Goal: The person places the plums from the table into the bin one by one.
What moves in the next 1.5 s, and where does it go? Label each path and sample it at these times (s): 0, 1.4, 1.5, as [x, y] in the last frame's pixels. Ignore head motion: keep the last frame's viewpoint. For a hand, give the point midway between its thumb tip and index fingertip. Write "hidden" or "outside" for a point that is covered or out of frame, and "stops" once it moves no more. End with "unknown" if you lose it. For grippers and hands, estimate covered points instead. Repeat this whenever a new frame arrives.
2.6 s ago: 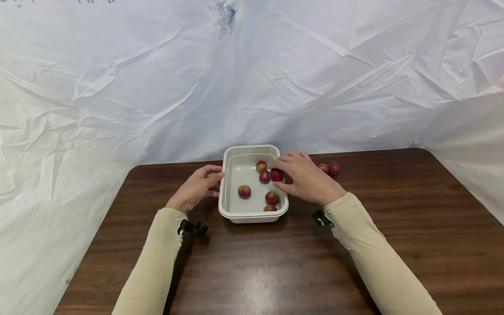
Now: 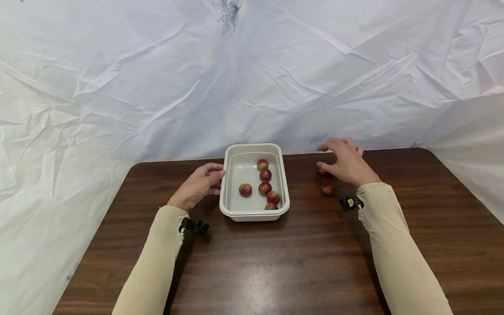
right hand: [320, 157] [322, 171] [321, 170]

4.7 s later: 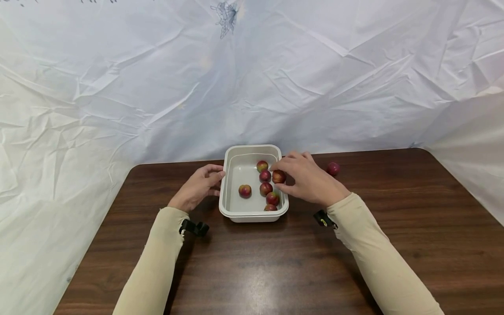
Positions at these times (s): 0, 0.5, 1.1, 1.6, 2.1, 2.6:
red and yellow plum: [279, 177] [268, 187] [264, 197] [238, 201] stops
right hand: [275, 182] [264, 191] [261, 199] [267, 190] [279, 177] [291, 166]

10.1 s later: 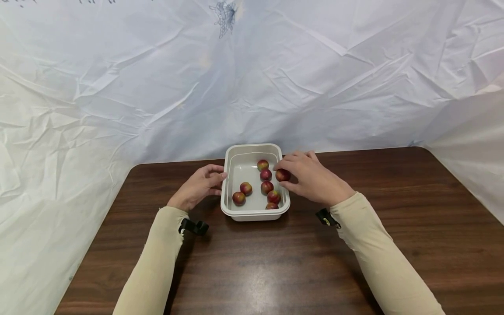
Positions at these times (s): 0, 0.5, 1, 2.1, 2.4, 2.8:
purplish red plum: [283, 175] [274, 183] [268, 188] [253, 198] stops
right hand: [279, 179] [270, 188] [266, 196] [277, 184] [282, 180] [295, 174]

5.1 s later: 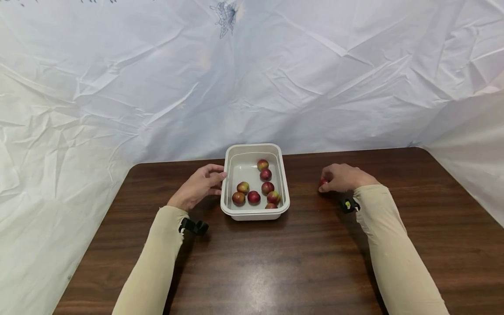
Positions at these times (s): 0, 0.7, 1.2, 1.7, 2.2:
bright red plum: [324, 185] [321, 176] [313, 172] [307, 169] [295, 169]
right hand: [324, 188] [319, 179] [311, 176] [303, 174] [292, 174]

